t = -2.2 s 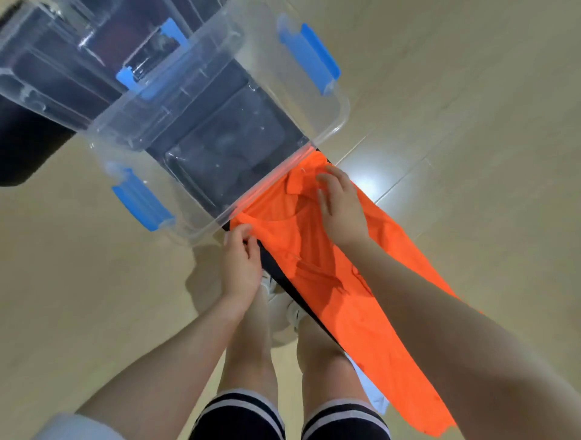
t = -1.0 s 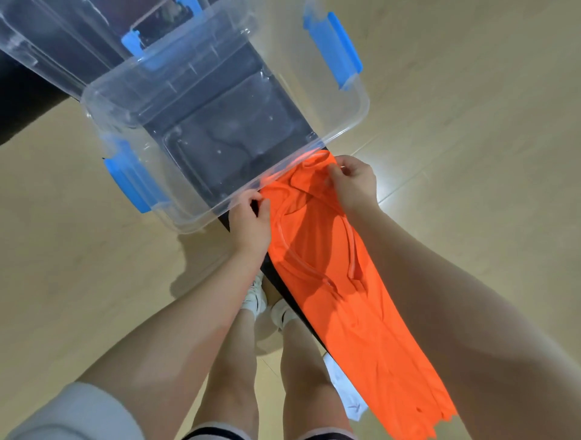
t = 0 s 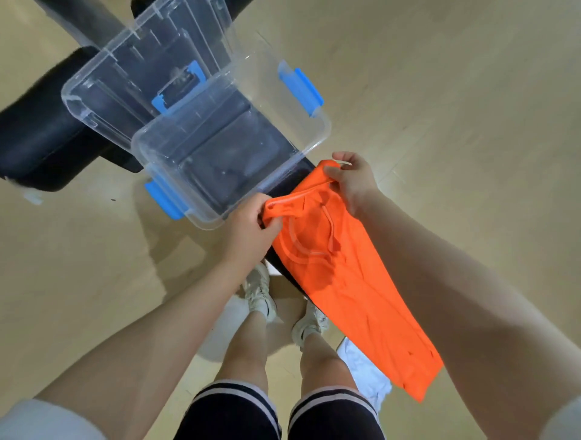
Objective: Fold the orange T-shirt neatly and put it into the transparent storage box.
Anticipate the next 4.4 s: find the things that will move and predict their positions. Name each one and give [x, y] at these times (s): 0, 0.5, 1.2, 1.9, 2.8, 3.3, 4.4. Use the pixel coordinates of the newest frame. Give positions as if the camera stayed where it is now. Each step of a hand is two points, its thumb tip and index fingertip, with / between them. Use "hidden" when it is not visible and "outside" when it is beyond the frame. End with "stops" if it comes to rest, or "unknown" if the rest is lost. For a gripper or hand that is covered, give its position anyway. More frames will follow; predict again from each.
orange T-shirt: [350, 277] [380, 302] [377, 294] [385, 297] [403, 314] [398, 308] [362, 273]
left hand: [279, 212]/[279, 213] [374, 313]/[369, 307] [377, 325]/[369, 302] [367, 346]/[354, 320] [419, 391]/[416, 388] [383, 344]/[391, 355] [318, 271]/[308, 270]
right hand: [325, 172]/[333, 157] [402, 273]/[407, 268] [397, 279]/[401, 259] [447, 330]/[448, 308] [484, 335]/[494, 347] [446, 283]/[448, 282] [369, 214]/[371, 215]

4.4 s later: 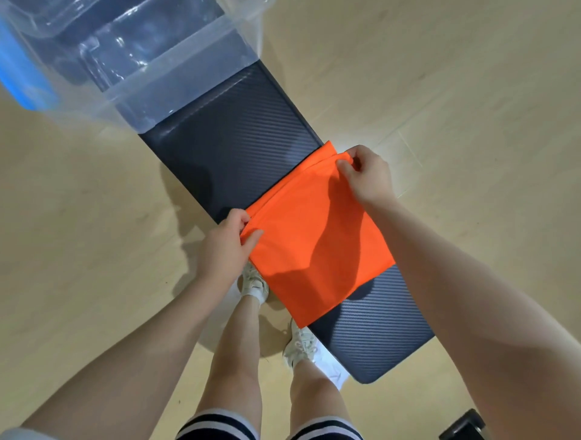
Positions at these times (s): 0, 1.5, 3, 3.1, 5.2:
orange T-shirt: [318, 236] [322, 228] [303, 234] [308, 235] [156, 39]
left hand: [259, 226]/[248, 223] [251, 223]/[243, 225] [286, 177]/[280, 161] [273, 188]/[267, 180] unknown
right hand: [341, 161]/[344, 162] [301, 295]/[301, 306] [297, 247]/[328, 233] [247, 224]/[281, 202] outside

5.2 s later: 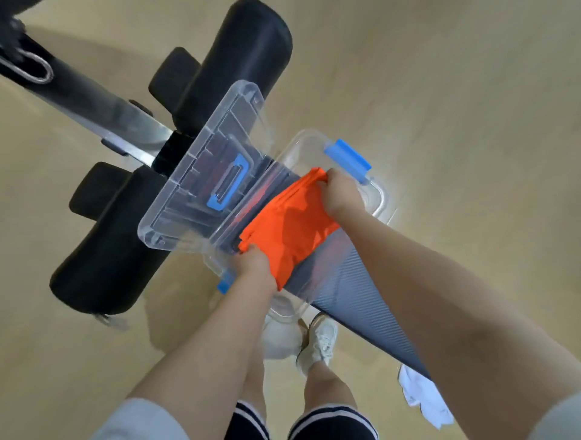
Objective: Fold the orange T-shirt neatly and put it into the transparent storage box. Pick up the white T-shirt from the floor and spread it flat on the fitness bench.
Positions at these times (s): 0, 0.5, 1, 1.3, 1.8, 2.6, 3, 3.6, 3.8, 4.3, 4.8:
white T-shirt: [425, 396] [425, 396] [425, 396] [425, 396] [425, 396] [447, 378] outside outside outside outside outside
right hand: [323, 177]/[328, 181] [313, 207]/[315, 180] [347, 200]/[341, 195] [524, 347]/[503, 339] outside [419, 389]/[415, 384] outside outside outside outside outside

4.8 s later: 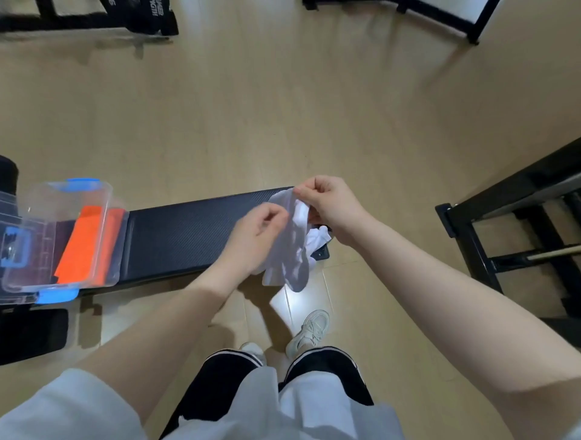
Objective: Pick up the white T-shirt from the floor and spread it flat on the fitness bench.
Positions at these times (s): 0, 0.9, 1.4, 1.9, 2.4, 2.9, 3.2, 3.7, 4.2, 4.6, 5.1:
white T-shirt: [290, 243] [294, 229] [370, 235] [388, 293] [349, 435] [362, 389] [395, 322] [415, 238] [324, 191] [236, 224] [200, 231]
left hand: [283, 213]/[288, 216] [276, 178]/[292, 181] [382, 200]/[386, 214] [398, 304]/[407, 289] outside outside [437, 413]/outside [423, 233]/[425, 226] [290, 209]/[294, 206] [164, 256]/[164, 247] [204, 259]/[203, 242]
right hand: [295, 189]/[300, 198] [309, 188]/[311, 203] [394, 226]/[401, 232] [399, 321]/[396, 331] [379, 410]/[368, 380] [394, 300]/[395, 303] [438, 234]/[436, 227] [444, 153]/[432, 155] [299, 142]/[291, 145] [185, 179]/[182, 184] [200, 201]/[196, 201]

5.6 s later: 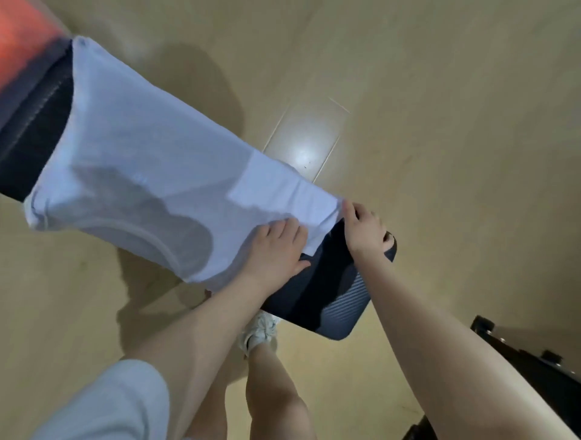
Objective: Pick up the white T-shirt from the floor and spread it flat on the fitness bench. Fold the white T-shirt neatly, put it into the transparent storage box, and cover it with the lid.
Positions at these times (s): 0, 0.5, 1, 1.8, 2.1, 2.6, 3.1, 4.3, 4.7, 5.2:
white T-shirt: [177, 181] [231, 214] [232, 217] [281, 248] [272, 238] [273, 225] [231, 193] [228, 208] [215, 221] [220, 217]
left hand: [300, 272]/[291, 239] [234, 316]/[264, 311] [170, 334]/[186, 317] [283, 347]/[283, 343] [240, 231]/[239, 211] [108, 182]/[92, 173] [89, 70]/[118, 71] [187, 270]/[174, 252] [137, 276]/[149, 265] [160, 297]/[149, 270]
right hand: [346, 203]/[344, 210] [343, 282]/[339, 295] [326, 242]/[349, 239] [360, 347]/[367, 361] [345, 265]/[344, 256] [167, 179]/[154, 150] [199, 127]/[197, 96] [270, 313]/[273, 309] [210, 347]/[212, 337] [315, 345]/[340, 343]

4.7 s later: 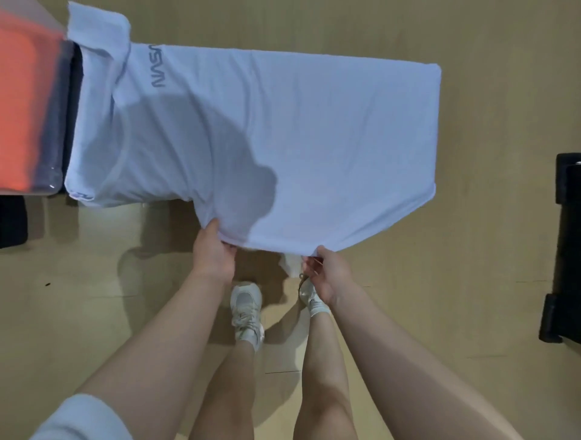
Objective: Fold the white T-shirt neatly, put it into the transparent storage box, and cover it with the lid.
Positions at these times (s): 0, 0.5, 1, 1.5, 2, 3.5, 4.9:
white T-shirt: [259, 141] [261, 124] [263, 126] [268, 120] [268, 135] [258, 132] [271, 117]
left hand: [221, 218]/[226, 211] [249, 218]/[229, 207] [351, 159]/[342, 129] [308, 97]/[307, 78] [210, 56]/[199, 78] [234, 212]/[236, 207] [240, 134]/[234, 132]
right hand: [313, 254]/[310, 244] [405, 202]/[428, 194] [431, 131]/[431, 137] [411, 74]/[412, 58] [317, 64]/[327, 57] [344, 211]/[337, 207] [420, 156]/[417, 154]

